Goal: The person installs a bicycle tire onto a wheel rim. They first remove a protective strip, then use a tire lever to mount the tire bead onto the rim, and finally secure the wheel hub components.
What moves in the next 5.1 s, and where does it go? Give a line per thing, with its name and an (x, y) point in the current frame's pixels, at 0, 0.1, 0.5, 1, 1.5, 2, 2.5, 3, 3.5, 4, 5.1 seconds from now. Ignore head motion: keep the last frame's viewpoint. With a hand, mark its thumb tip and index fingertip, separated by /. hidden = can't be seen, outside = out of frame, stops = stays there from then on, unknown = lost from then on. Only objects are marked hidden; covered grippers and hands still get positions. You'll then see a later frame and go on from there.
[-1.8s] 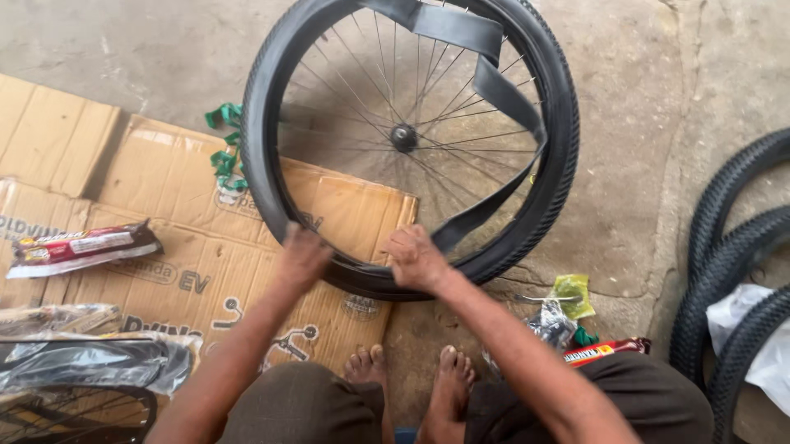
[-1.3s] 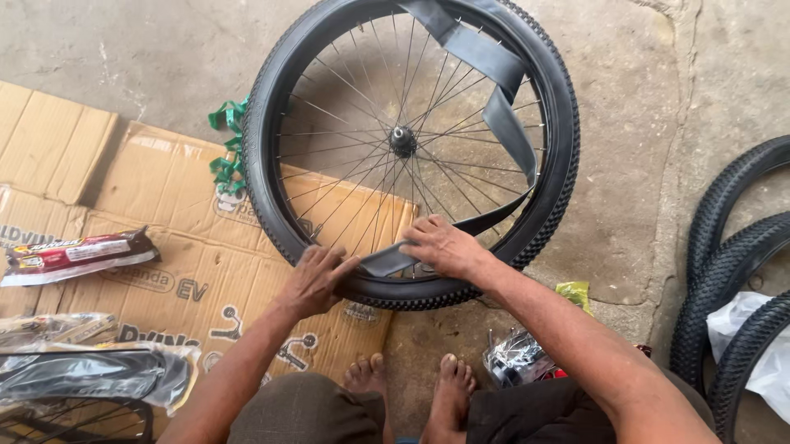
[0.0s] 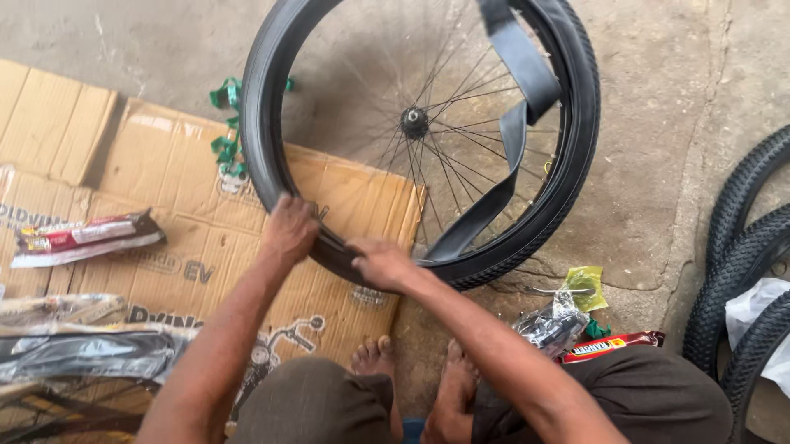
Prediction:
dark gray rubber inner tube: (515, 126) (515, 138) (515, 158) (508, 184) (519, 176) (504, 169) (497, 165) (506, 219) (506, 202) (508, 203) (481, 226)
left hand: (312, 231)/(312, 223) (315, 238)/(317, 228) (327, 249)/(334, 240) (301, 226)/(311, 215) (325, 245)/(330, 241) (354, 266)/(354, 259) (349, 291)/(363, 240) (352, 281)/(363, 239) (344, 280)/(355, 244) (353, 267)/(354, 266) (329, 256)/(332, 252)
right hand: (358, 263)/(353, 247) (379, 259)/(369, 250) (433, 254)/(418, 243) (412, 216)/(407, 214) (376, 268)/(374, 255) (379, 275)/(370, 257) (413, 224)/(405, 221) (410, 238)/(414, 240) (393, 259)/(396, 249) (393, 297)/(400, 275) (385, 265)/(377, 256)

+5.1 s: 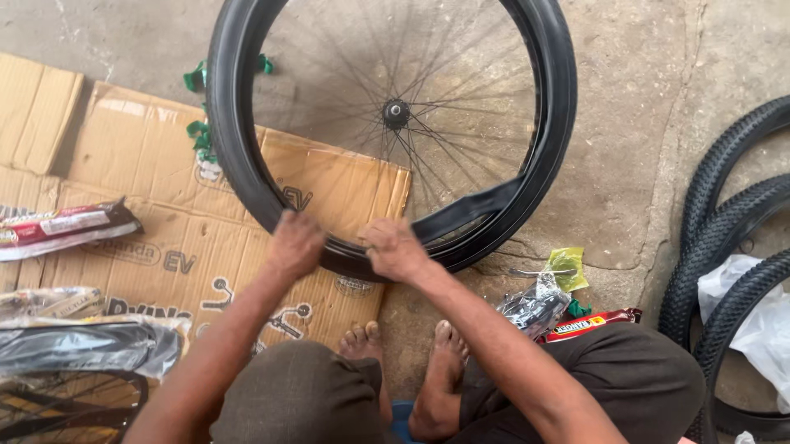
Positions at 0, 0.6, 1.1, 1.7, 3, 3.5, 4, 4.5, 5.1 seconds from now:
spoked bicycle wheel with black tire: (395, 115) (396, 116) (393, 117) (396, 118) (403, 123) (410, 122) (417, 109) (425, 109) (431, 116)
dark gray rubber inner tube: (467, 211) (444, 233) (441, 237) (392, 255) hidden hidden hidden hidden hidden
left hand: (315, 244)/(318, 240) (323, 268)/(327, 246) (320, 255)/(329, 246) (283, 208)/(278, 204) (379, 283)/(369, 266) (304, 218)/(286, 205) (293, 185)/(284, 180) (301, 161)/(265, 148) (286, 185)/(262, 153)
right hand: (371, 252)/(364, 243) (389, 256)/(383, 252) (367, 279)/(374, 262) (387, 268)/(396, 249) (386, 276)/(388, 265) (382, 272)/(380, 259) (379, 265)/(383, 252) (415, 268)/(429, 255) (421, 273)/(442, 264)

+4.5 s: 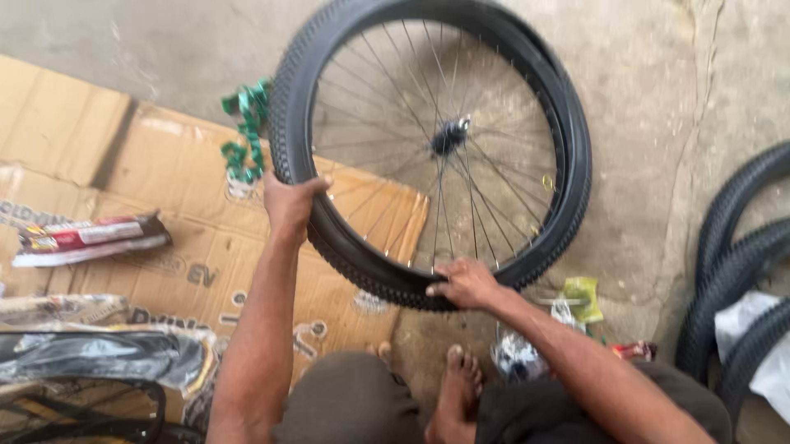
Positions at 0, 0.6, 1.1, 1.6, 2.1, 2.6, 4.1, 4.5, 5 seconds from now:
spoked bicycle wheel with black tire: (444, 138) (449, 144) (446, 146) (444, 139) (444, 145) (451, 146) stops
left hand: (324, 183)/(290, 168) (309, 205)/(289, 173) (300, 161)/(304, 150) (318, 164)/(285, 150) (307, 167)/(276, 154) (312, 161)/(315, 151) (336, 221)/(335, 210) (321, 164)/(290, 151) (327, 199)/(311, 192)
right hand: (428, 291)/(442, 279) (433, 297)/(454, 289) (420, 298)/(441, 291) (423, 291)/(444, 281) (418, 293)/(441, 287) (425, 296)/(447, 290) (341, 257)/(343, 256) (379, 288)/(389, 278) (364, 222)/(362, 215)

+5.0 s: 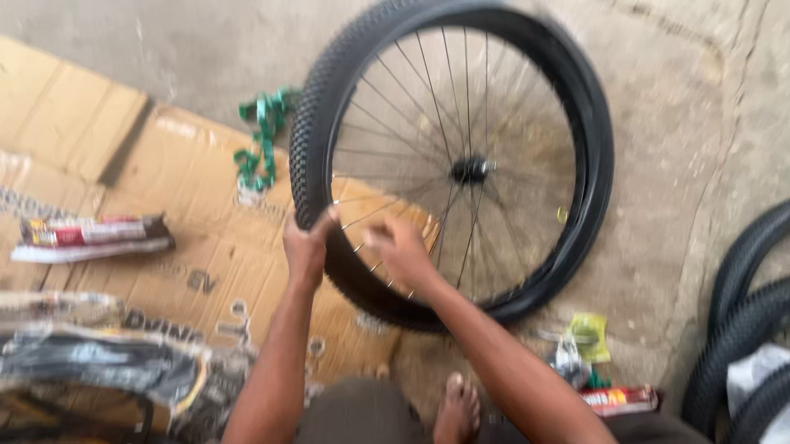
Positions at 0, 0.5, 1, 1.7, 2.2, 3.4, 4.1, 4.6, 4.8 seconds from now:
left hand: (335, 213)/(319, 204) (355, 239)/(324, 217) (352, 243)/(337, 225) (344, 211)/(331, 203) (335, 229)/(330, 226) (346, 241)/(333, 234) (335, 221)/(333, 210) (343, 220)/(314, 207) (362, 258)/(330, 248)
right hand: (370, 239)/(369, 231) (339, 198)/(336, 182) (322, 197)/(333, 171) (339, 250)/(345, 225) (358, 275)/(350, 263) (369, 283)/(362, 277) (345, 270)/(359, 265) (380, 276)/(376, 263) (403, 294)/(390, 281)

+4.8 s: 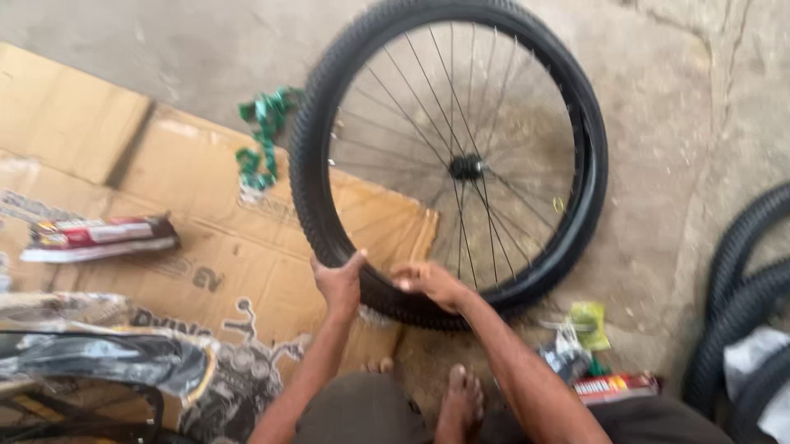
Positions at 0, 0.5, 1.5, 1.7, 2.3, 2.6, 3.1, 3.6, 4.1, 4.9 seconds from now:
left hand: (363, 254)/(332, 246) (343, 232)/(316, 219) (354, 249)/(326, 238) (344, 242)/(325, 232) (335, 221)/(329, 209) (328, 204)/(310, 191) (325, 215)/(324, 211) (344, 232)/(310, 207) (372, 305)/(383, 277) (337, 215)/(328, 217)
right hand: (405, 289)/(392, 277) (357, 267)/(365, 245) (385, 288)/(374, 279) (366, 288)/(357, 278) (358, 279)/(357, 267) (332, 259)/(344, 247) (339, 255)/(348, 243) (387, 272)/(386, 255) (419, 311)/(419, 300) (356, 252)/(346, 244)

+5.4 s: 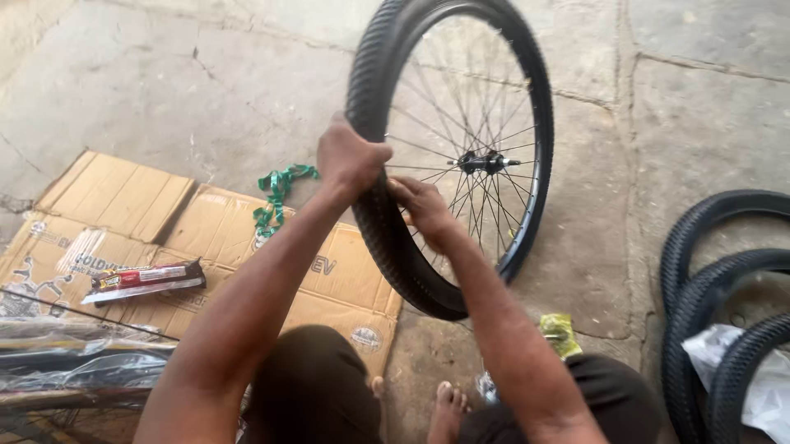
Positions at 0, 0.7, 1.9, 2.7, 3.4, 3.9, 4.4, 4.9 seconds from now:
spoked bicycle wheel with black tire: (475, 162) (594, 208) (576, 225) (577, 218) (579, 215) (586, 213) (576, 205) (579, 203)
metal tire lever: (536, 333) (536, 333) (536, 333) (534, 331) (533, 329) (467, 266) (436, 250) (411, 251)
left hand: (383, 145)/(353, 131) (463, 211)/(467, 170) (427, 224)/(383, 167) (415, 215)/(395, 182) (423, 222)/(402, 188) (425, 218)/(404, 180) (419, 210)/(393, 180) (425, 221)/(409, 185)
right hand: (390, 184)/(382, 184) (413, 225)/(412, 216) (417, 248)/(411, 230) (466, 301)/(472, 293) (542, 312)/(556, 316) (440, 273)/(429, 266) (418, 260)/(409, 261) (381, 248)/(376, 240)

